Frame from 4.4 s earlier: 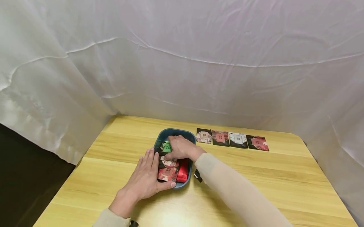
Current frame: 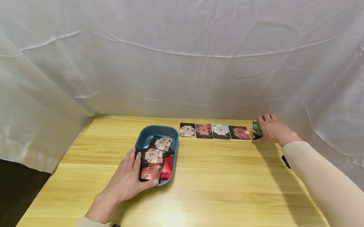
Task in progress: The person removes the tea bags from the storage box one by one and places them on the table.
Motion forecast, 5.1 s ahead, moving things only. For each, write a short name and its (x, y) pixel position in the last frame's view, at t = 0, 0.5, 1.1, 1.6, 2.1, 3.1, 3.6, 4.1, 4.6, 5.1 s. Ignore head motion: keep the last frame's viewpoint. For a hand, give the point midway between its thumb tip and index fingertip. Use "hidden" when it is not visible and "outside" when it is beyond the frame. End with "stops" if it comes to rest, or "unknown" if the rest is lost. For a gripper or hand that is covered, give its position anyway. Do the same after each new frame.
beige and black tea bag: (161, 143) (161, 143) (161, 143) (161, 143) (161, 143) (161, 143) (155, 141) (151, 154) stops

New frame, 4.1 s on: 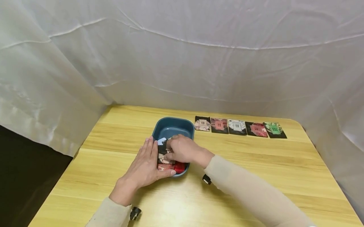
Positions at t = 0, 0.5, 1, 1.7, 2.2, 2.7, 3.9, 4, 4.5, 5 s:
beige and black tea bag: (166, 147) (166, 146) (167, 148) (171, 144) (194, 130) (205, 136) (201, 138) (201, 139) (201, 139) hidden
right hand: (168, 152) (170, 149) (172, 150) (176, 144) (198, 131) (210, 136) (204, 142) (204, 142) (204, 138) (184, 136)

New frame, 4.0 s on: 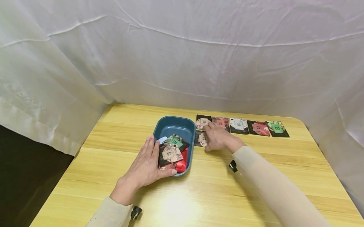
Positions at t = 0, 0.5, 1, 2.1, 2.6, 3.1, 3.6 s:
beige and black tea bag: (171, 154) (171, 154) (171, 154) (165, 154) (166, 154) (170, 146) (186, 140)
right hand: (206, 141) (205, 137) (185, 135) (166, 155) (169, 154) (174, 145) (186, 139)

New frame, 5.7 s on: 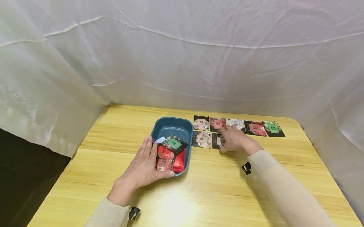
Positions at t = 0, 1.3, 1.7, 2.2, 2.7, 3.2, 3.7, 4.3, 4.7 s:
dark green and black tea bag: (174, 144) (170, 143) (168, 145) (167, 151) (167, 153) (168, 153) (169, 149) (172, 141) (187, 137)
right hand: (220, 140) (175, 141) (176, 148) (171, 149) (169, 151) (170, 152) (170, 149) (174, 142) (188, 137)

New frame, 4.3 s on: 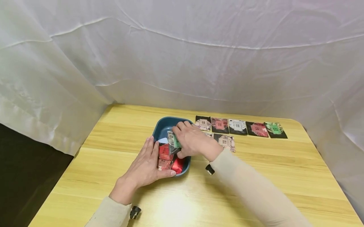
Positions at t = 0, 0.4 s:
dark green and black tea bag: (174, 141) (189, 137)
right hand: (176, 142) (189, 137)

